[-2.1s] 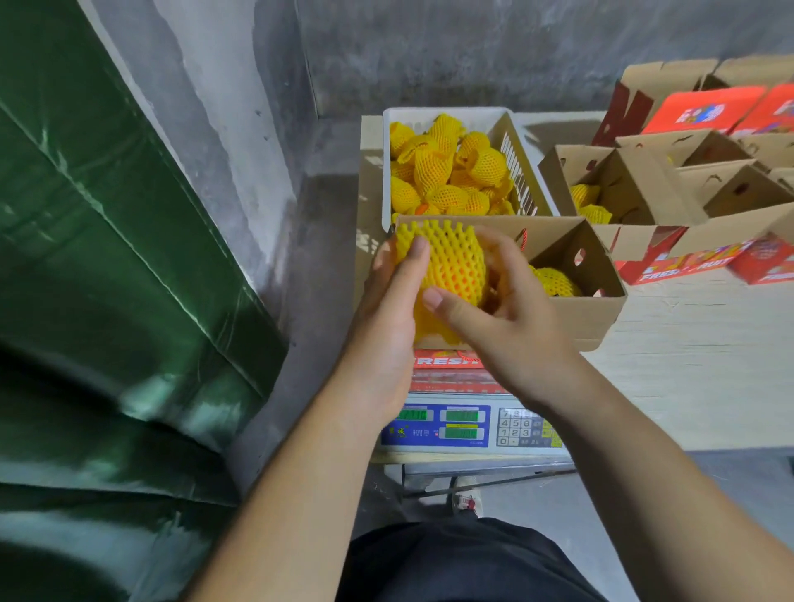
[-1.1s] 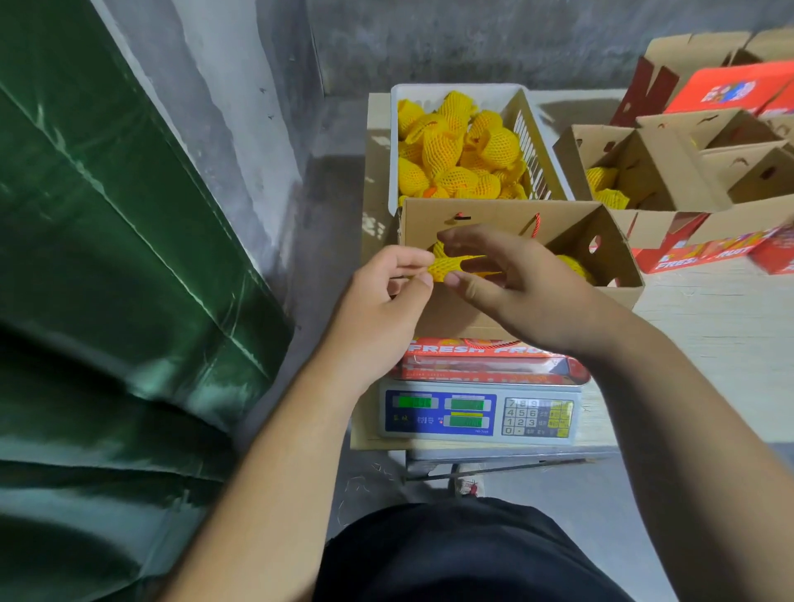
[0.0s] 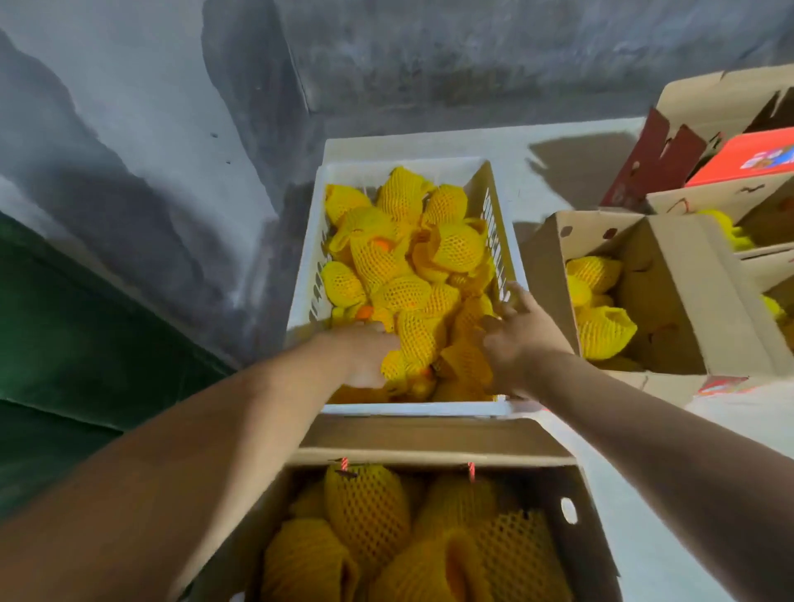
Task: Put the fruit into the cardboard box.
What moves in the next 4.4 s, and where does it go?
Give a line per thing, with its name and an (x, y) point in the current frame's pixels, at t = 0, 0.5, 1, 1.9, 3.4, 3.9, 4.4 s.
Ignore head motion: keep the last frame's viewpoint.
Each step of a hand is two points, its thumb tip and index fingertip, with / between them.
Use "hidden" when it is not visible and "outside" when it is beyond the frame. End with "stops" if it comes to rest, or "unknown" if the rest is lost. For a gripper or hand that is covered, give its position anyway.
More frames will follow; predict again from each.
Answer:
orange in yellow foam net: (382, 366) (384, 373) (344, 364) outside (510, 513) stops
orange in yellow foam net: (469, 360) (463, 364) (438, 327) (419, 498) stops
left hand: (381, 375)/(396, 341) (367, 374)/(399, 346) (374, 365)/(308, 329) outside outside outside outside/(328, 593)
right hand: (484, 364)/(471, 336) (475, 371)/(442, 341) (418, 403)/(417, 294) outside outside outside outside/(328, 596)

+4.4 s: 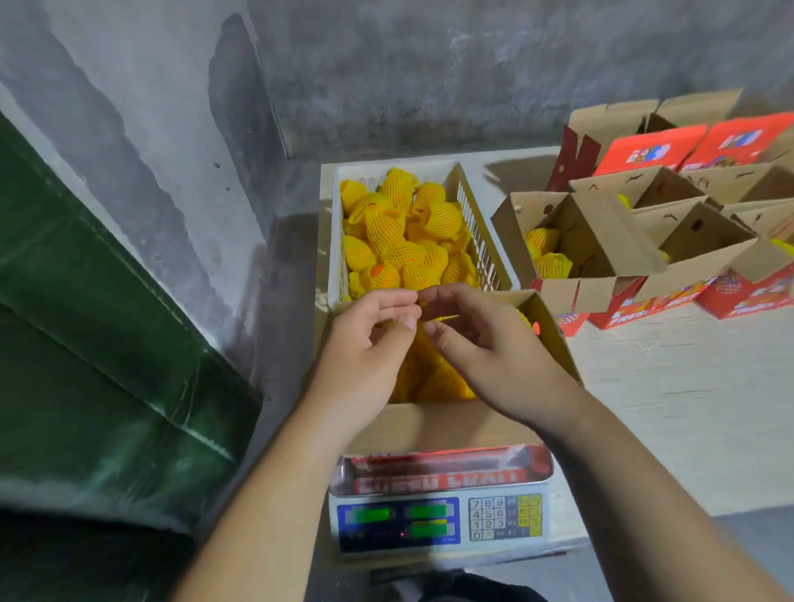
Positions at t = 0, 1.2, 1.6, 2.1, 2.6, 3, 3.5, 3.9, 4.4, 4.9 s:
orange in yellow foam net: hidden (417, 291) (412, 272) (383, 290) (307, 372) (350, 377) (344, 420) (326, 449) (358, 403) (393, 399)
orange in yellow foam net: hidden (449, 287) (442, 258) (452, 251) (373, 339) stops
left hand: (409, 316)/(421, 292) (440, 300)/(430, 271) (441, 276)/(414, 251) (414, 257)/(388, 256) (307, 360)/(302, 343) (310, 388)/(335, 355) (325, 465)/(314, 401) (296, 501)/(305, 404) (310, 414)/(323, 359) (328, 420)/(346, 388)
right hand: (431, 324)/(420, 299) (448, 277)/(447, 261) (441, 261)/(444, 238) (436, 278)/(445, 212) (372, 337)/(414, 275) (346, 409)/(355, 349) (352, 458)/(369, 419) (337, 478)/(344, 455) (323, 460)/(332, 405) (327, 448)/(364, 379)

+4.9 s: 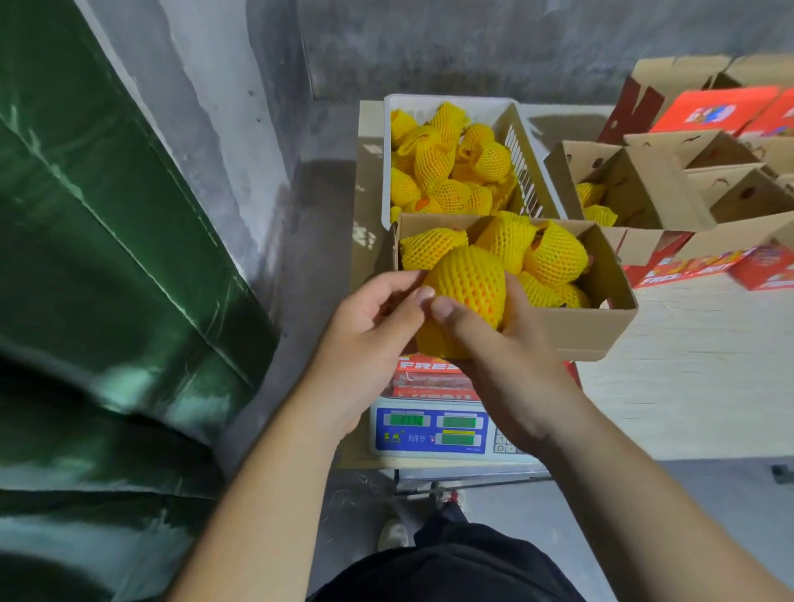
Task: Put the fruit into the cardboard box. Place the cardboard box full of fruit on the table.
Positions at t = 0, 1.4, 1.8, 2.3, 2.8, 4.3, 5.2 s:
shallow cardboard fruit box: (511, 292) (511, 292) (511, 292) (480, 296) (483, 301) outside outside
left hand: (424, 290)/(431, 273) (397, 311)/(409, 296) (398, 300)/(396, 273) (407, 278)/(407, 261) (410, 278)/(429, 235) outside outside
right hand: (435, 301)/(463, 254) (439, 330)/(427, 305) (486, 307)/(478, 284) (579, 257)/(587, 220) (606, 287)/(590, 307) outside outside

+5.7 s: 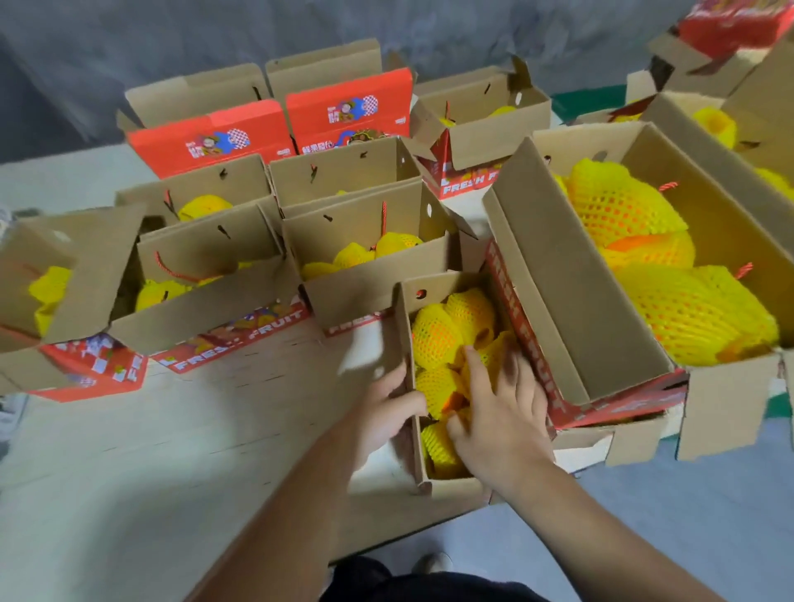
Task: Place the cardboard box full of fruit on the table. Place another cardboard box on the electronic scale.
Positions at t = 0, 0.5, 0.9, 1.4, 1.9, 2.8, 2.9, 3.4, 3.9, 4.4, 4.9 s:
shallow cardboard fruit box: (462, 385) (427, 359) (427, 359) (427, 359) (427, 359) (427, 359) (427, 359) hidden hidden hidden hidden
deep cardboard fruit box: (370, 258) (370, 258) (367, 256) (382, 272) (361, 234) (242, 258) (195, 303) outside outside outside outside
left hand: (431, 407)/(430, 358) (318, 305)/(327, 287) (316, 272)/(285, 241) (320, 313)/(320, 311) (264, 269)/(277, 282) (55, 356)/(82, 338) outside outside outside outside outside
right hand: (448, 406)/(476, 340) (409, 298)/(439, 266) (401, 238)/(433, 205) (450, 239)/(451, 234) (447, 169)/(446, 167) (286, 109)/(240, 62) (238, 165)/(197, 122) outside outside outside outside

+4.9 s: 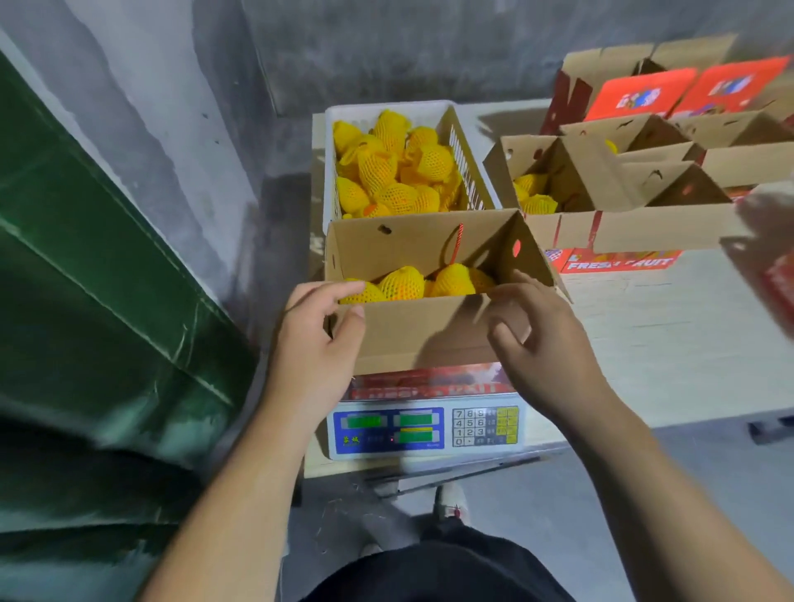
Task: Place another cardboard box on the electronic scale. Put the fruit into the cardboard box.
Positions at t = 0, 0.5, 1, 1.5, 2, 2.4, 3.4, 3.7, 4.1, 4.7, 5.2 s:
orange in yellow foam net: (377, 170) (377, 170) (377, 170) (377, 170) (377, 155) (375, 153) (398, 113) (392, 151) (362, 194) (350, 240) (336, 299)
left hand: (355, 306)/(368, 283) (315, 322)/(335, 304) (376, 185)/(390, 178) (387, 177)/(364, 130) (403, 183)/(383, 160) (396, 180)/(361, 134) (425, 102)/(402, 89) (419, 115)/(400, 130) (344, 126)/(348, 139) (321, 226)/(326, 199) (326, 291)/(321, 268)
right hand: (498, 326)/(485, 300) (420, 298)/(408, 285) (455, 176)/(446, 172) (442, 180)/(439, 133) (437, 185)/(437, 152) (433, 179)/(440, 152) (430, 168)/(439, 146) (423, 156)/(436, 127) (428, 169)/(448, 124) (349, 243)/(371, 248) (351, 288)/(336, 282)

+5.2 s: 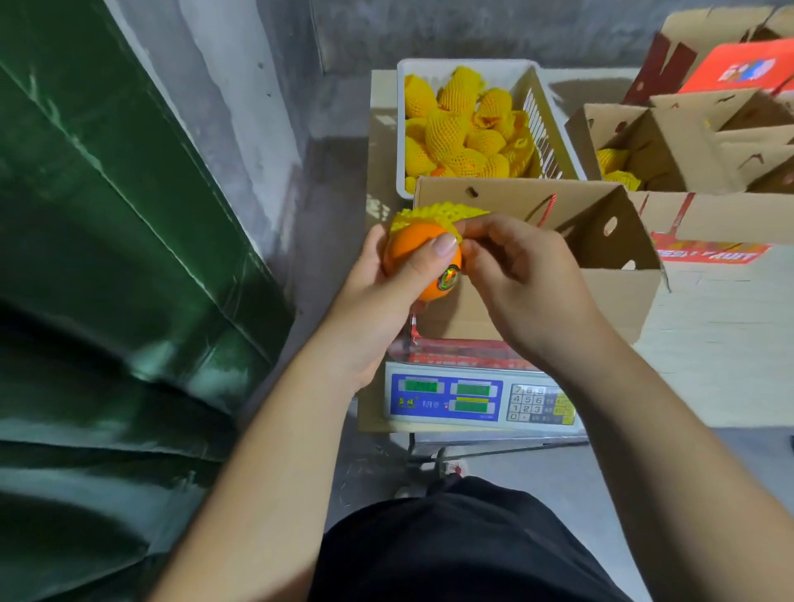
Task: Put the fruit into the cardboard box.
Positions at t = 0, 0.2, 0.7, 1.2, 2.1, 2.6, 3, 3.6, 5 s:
orange in yellow foam net: (423, 258) (421, 269) (422, 254) (440, 258) (578, 242) stops
orange in yellow foam net: (445, 134) (445, 134) (445, 134) (445, 134) (445, 134) (445, 134) (445, 134) (449, 134) (454, 82)
orange in yellow foam net: hidden hidden hidden (493, 165) (493, 165) (493, 165) (493, 165) (495, 172) (479, 137)
left hand: (457, 240)/(426, 221) (439, 237)/(430, 239) (431, 264)/(406, 217) (445, 229)/(416, 228) (450, 246)/(462, 228) (442, 253)/(455, 240) (452, 189)/(466, 176) (463, 152)/(432, 101) (487, 79)/(452, 80)
right hand: (465, 243)/(448, 236) (468, 250)/(458, 256) (465, 247)/(460, 237) (436, 280)/(452, 216) (520, 228)/(530, 196) (454, 254)/(449, 234) (506, 182)/(499, 167) (504, 180)/(497, 150) (492, 147)/(484, 108)

